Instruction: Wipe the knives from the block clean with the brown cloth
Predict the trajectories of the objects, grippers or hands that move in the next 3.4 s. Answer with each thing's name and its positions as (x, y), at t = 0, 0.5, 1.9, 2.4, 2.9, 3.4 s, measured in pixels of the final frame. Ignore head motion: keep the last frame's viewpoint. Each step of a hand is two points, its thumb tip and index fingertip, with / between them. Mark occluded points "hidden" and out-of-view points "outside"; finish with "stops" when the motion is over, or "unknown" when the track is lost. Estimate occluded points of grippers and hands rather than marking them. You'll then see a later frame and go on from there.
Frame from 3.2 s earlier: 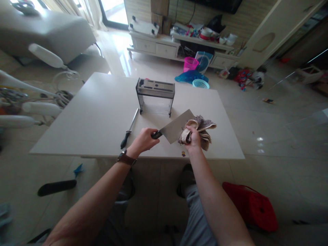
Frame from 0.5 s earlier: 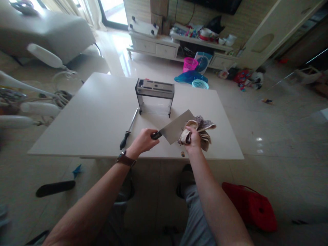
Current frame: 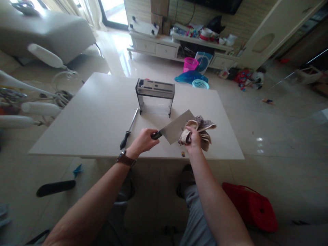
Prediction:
steel cleaver with black handle: (174, 128) (168, 134) (176, 125) (175, 124) (175, 124) (168, 131)
brown and beige cloth: (198, 132) hidden (192, 135) (191, 133) (191, 134) (196, 133)
left hand: (157, 141)/(157, 142) (147, 145)/(151, 143) (160, 140)/(159, 141) (159, 138)/(158, 140) (159, 139)/(157, 141) (149, 142)/(151, 141)

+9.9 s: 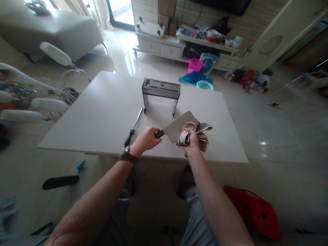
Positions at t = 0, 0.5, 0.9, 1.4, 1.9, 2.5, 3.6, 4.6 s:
brown and beige cloth: (195, 135) (195, 135) (195, 136) (197, 134) (202, 133) (199, 133) (197, 134) (202, 133)
right hand: (184, 129)/(188, 129) (184, 129)/(187, 129) (185, 129)/(188, 129) (187, 128)/(190, 129) (191, 127)/(194, 128) (189, 127)/(191, 128) (187, 128)/(189, 128) (190, 127)/(193, 128)

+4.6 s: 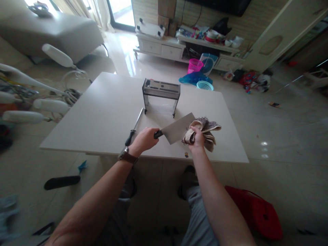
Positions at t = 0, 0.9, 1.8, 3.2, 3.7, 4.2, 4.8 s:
steel cleaver with black handle: (176, 129) (172, 132) (182, 116) (172, 130) (169, 98) (161, 97) (154, 95)
brown and beige cloth: (202, 133) (204, 132) (185, 133) (206, 130) (195, 127) (182, 123) (167, 126)
left hand: (155, 138)/(158, 139) (150, 140)/(152, 141) (165, 133)/(165, 134) (151, 138)/(152, 138) (165, 131)/(161, 131) (167, 132)/(167, 126) (162, 132)/(166, 125)
right hand: (191, 126)/(193, 127) (192, 128)/(194, 128) (173, 130)/(178, 128) (194, 125)/(198, 125) unknown

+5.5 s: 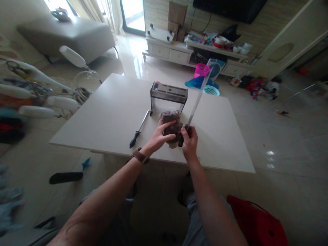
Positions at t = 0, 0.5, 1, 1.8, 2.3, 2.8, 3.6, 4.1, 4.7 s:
steel cleaver with black handle: (199, 99) (175, 114) (168, 115) (165, 118) (169, 115) (163, 119) (158, 122) (168, 114) (169, 114)
brown and beige cloth: (171, 128) (156, 121) (153, 122) (154, 123) (157, 122) (155, 126) (160, 128) (163, 130) (160, 128)
left hand: (174, 135)/(176, 122) (149, 115)/(149, 105) (154, 117)/(159, 118) (156, 115)/(156, 114) (156, 115)/(160, 113) (159, 120)/(158, 118) unknown
right hand: (182, 128)/(183, 129) (177, 133)/(181, 135) (172, 134)/(177, 136) (169, 137)/(171, 139) (174, 134)/(175, 138) (170, 138)/(171, 141) (166, 140)/(167, 143) (173, 134)/(172, 137) (175, 132)/(176, 138)

